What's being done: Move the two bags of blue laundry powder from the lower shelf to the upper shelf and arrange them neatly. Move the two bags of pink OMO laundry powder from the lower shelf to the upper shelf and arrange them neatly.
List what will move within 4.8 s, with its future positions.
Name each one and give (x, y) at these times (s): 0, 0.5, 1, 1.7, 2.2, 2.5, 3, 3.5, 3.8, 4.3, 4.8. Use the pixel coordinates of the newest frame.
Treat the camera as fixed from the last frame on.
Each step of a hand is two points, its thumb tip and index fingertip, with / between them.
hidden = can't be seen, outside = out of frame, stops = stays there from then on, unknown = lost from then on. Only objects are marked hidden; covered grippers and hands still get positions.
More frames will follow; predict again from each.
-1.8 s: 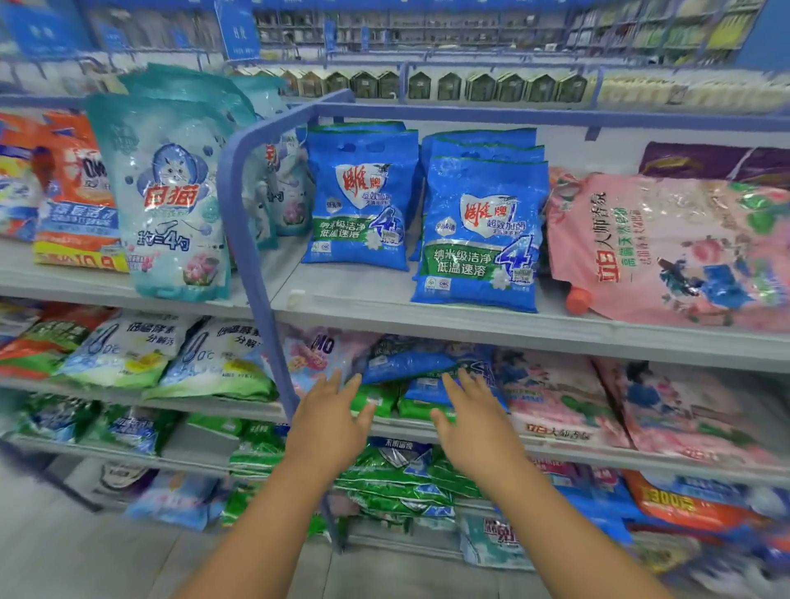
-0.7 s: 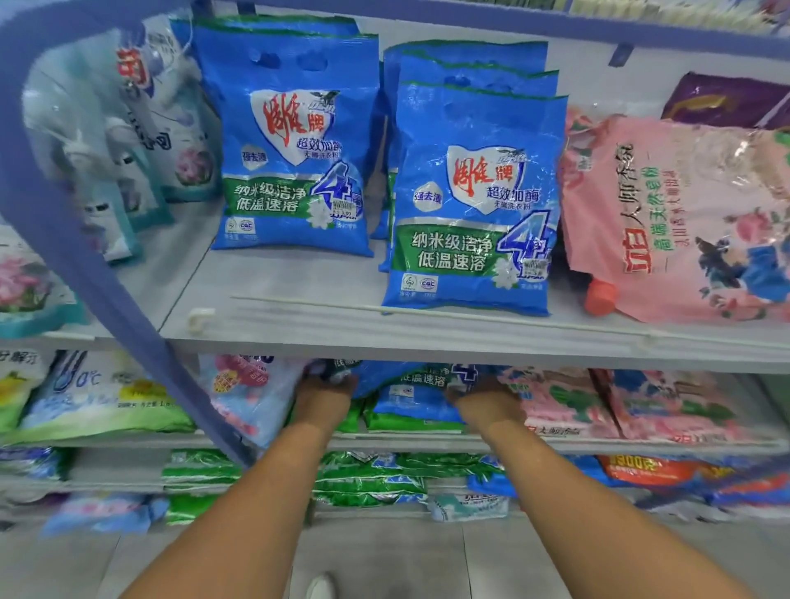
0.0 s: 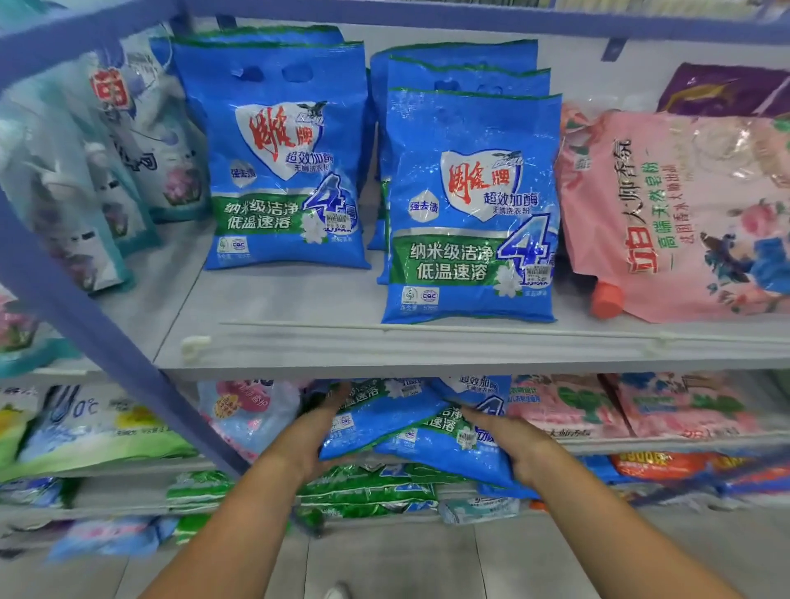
blue laundry powder bag: (373, 414) (377, 435) (414, 500) (382, 588) (272, 125) (301, 209) hidden hidden hidden hidden hidden
blue laundry powder bag: (457, 435) (474, 452) (558, 509) (627, 502) (565, 313) (484, 248) (290, 203) (274, 223) (286, 226) stops
left hand: (357, 388)/(363, 391) (363, 416)/(369, 415) (407, 517)/(398, 483) outside/(322, 475) (280, 194)/(256, 147) (276, 208)/(255, 209) (172, 163)/(183, 151) (267, 213)/(244, 146) (281, 212)/(263, 150) (284, 348)/(274, 290) (151, 580)/(131, 503)
right hand: (451, 407)/(460, 421) (456, 433)/(466, 436) (563, 522)/(555, 494) (680, 536)/(638, 476) (600, 332)/(583, 288) (517, 280)/(495, 223) (303, 199)/(323, 220) (270, 198)/(308, 114) (287, 187)/(319, 119) (324, 348)/(337, 280) (272, 557)/(298, 468)

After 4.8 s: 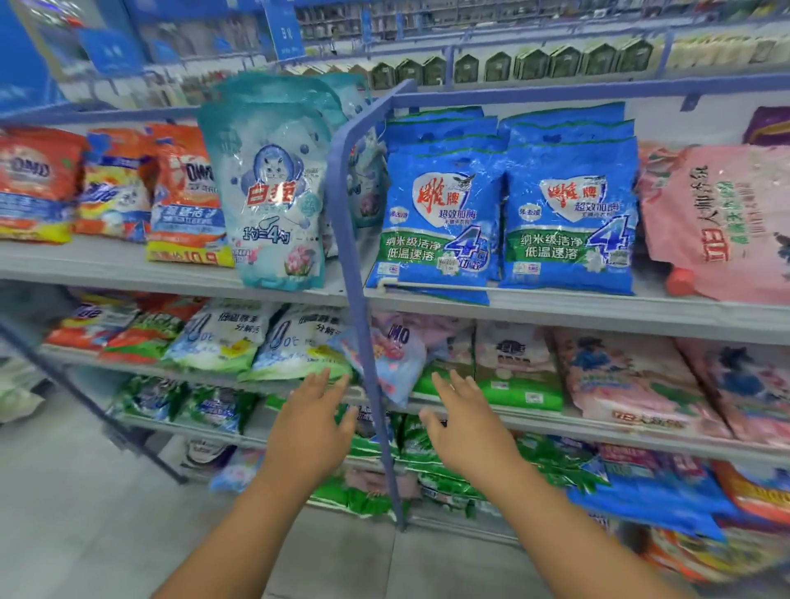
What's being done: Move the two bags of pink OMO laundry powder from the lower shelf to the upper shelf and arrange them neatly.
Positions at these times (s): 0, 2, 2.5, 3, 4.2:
pink and blue OMO laundry powder bag: (432, 336) (476, 384) (481, 389) (471, 392) (425, 425)
pink and blue OMO laundry powder bag: (389, 352) hidden hidden (396, 346) (298, 340)
right hand: (422, 406)/(437, 367) (504, 387)/(514, 386) (503, 379)/(525, 380) (497, 390)/(508, 387) (451, 428)/(462, 419)

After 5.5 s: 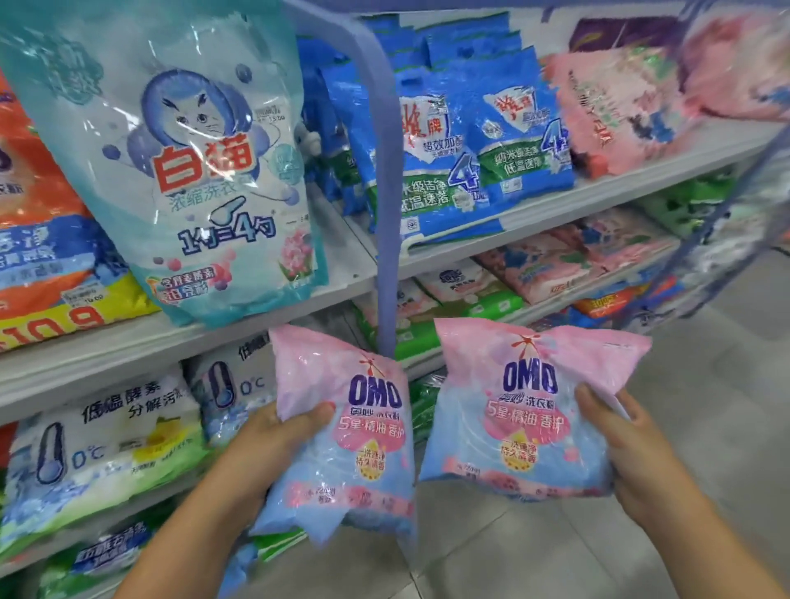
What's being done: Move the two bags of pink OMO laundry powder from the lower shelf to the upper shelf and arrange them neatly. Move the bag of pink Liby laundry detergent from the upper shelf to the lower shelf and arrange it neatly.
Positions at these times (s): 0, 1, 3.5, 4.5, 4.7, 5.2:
pink and blue OMO laundry powder bag: (525, 410) outside (747, 97) stops
pink and blue OMO laundry powder bag: (346, 435) (751, 262) outside (726, 100) stops
large pink Liby detergent bag: (737, 68) (737, 68) (737, 68) (737, 68) (737, 68) (736, 102)
left hand: (334, 415)/(343, 414) (764, 243)/(752, 244) outside outside outside outside
right hand: (576, 391)/(562, 378) outside (768, 65)/(769, 81) outside/(785, 37) outside/(788, 16) (773, 62)/(761, 54)

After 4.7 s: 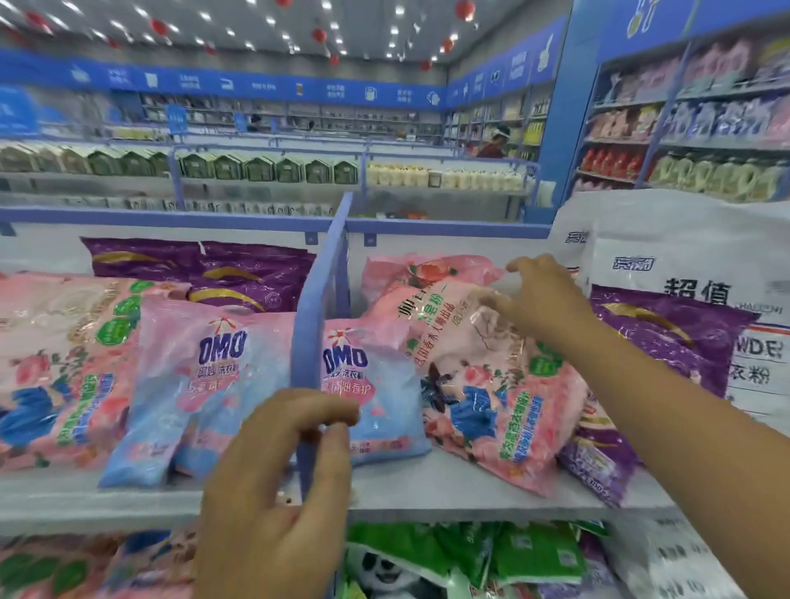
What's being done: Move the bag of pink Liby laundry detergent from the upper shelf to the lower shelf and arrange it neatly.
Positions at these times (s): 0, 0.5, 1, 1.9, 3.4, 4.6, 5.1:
large pink Liby detergent bag: (491, 377) (485, 379) (489, 366) (734, 553) outside outside outside
left hand: (339, 423)/(364, 407) (491, 430)/(475, 444) (493, 422)/(471, 448) (526, 451)/(558, 455) outside outside outside
right hand: (479, 296)/(509, 269) (481, 336)/(494, 316) (479, 296)/(486, 292) (776, 424)/(750, 434) outside outside/(42, 560) (6, 577)/(10, 597)

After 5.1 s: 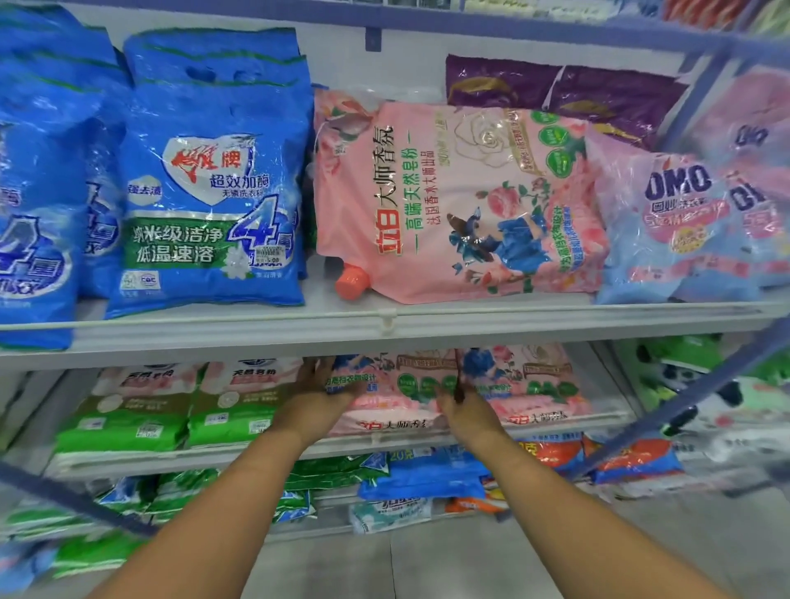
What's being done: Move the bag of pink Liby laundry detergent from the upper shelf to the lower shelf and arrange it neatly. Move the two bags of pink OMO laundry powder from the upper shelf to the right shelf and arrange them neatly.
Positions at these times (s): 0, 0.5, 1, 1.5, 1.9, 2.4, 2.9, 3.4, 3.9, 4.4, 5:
pink and blue OMO laundry powder bag: (753, 228) (753, 228) (753, 228) (753, 228) (758, 229) (772, 222) outside (783, 169) outside hidden hidden
pink and blue OMO laundry powder bag: (669, 222) (669, 222) (669, 222) (669, 222) (677, 228) (678, 238) (701, 238) (727, 233) (731, 225) outside outside
left hand: (367, 378)/(333, 349) (439, 415)/(412, 377) (787, 399)/(707, 332) (780, 253)/(695, 211) (730, 223)/(655, 219) (735, 209)/(636, 187) (760, 203)/(648, 177) (755, 205)/(697, 172) (754, 194)/(699, 168) outside/(715, 168) outside/(740, 183)
right hand: (436, 385)/(435, 399) (504, 420)/(510, 386) outside outside outside/(788, 212) outside/(778, 188) outside outside (762, 206)/(758, 230) outside outside

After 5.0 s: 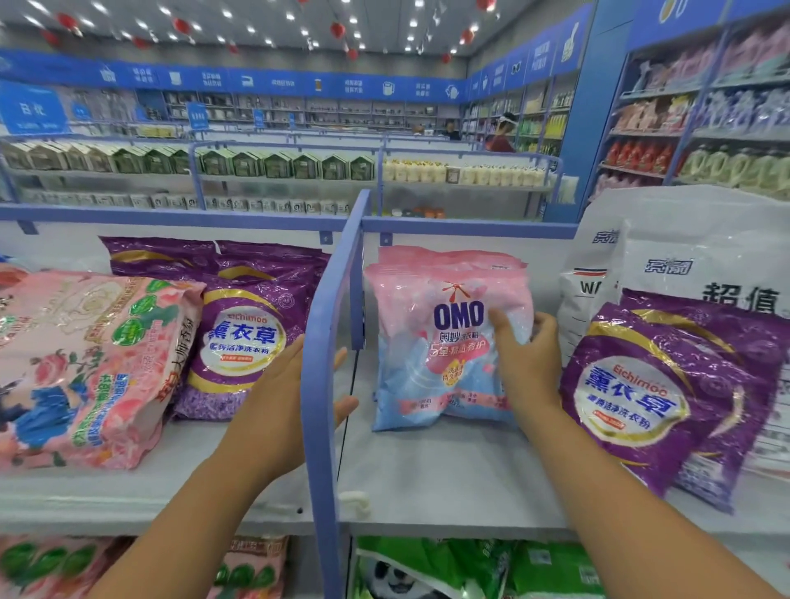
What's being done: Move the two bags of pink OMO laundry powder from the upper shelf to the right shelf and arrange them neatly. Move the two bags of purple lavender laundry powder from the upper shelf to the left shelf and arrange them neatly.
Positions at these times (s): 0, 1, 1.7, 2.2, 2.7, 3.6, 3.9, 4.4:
pink and blue OMO laundry powder bag: (451, 352) (438, 343) (436, 339) (451, 339) stops
purple lavender laundry powder bag: (636, 401) (636, 401) (636, 401) (636, 401) (636, 401) (639, 412) (631, 428) (596, 461)
purple lavender laundry powder bag: (728, 389) (728, 389) (728, 389) (728, 389) (728, 389) (734, 380) (736, 388) (739, 449)
left hand: (353, 398)/(341, 350) (426, 394)/(437, 344) (398, 396)/(405, 334) (280, 491)/(263, 446) (607, 558)/(532, 475) (676, 453)/(620, 428) (642, 440)/(612, 414) (618, 470)/(583, 441)
right hand: (496, 309)/(519, 318) (443, 381)/(464, 319) (451, 386)/(475, 329) (525, 468)/(531, 404) (691, 536)/(682, 455) (695, 432)/(728, 421) (701, 443)/(725, 427) (730, 459)/(735, 442)

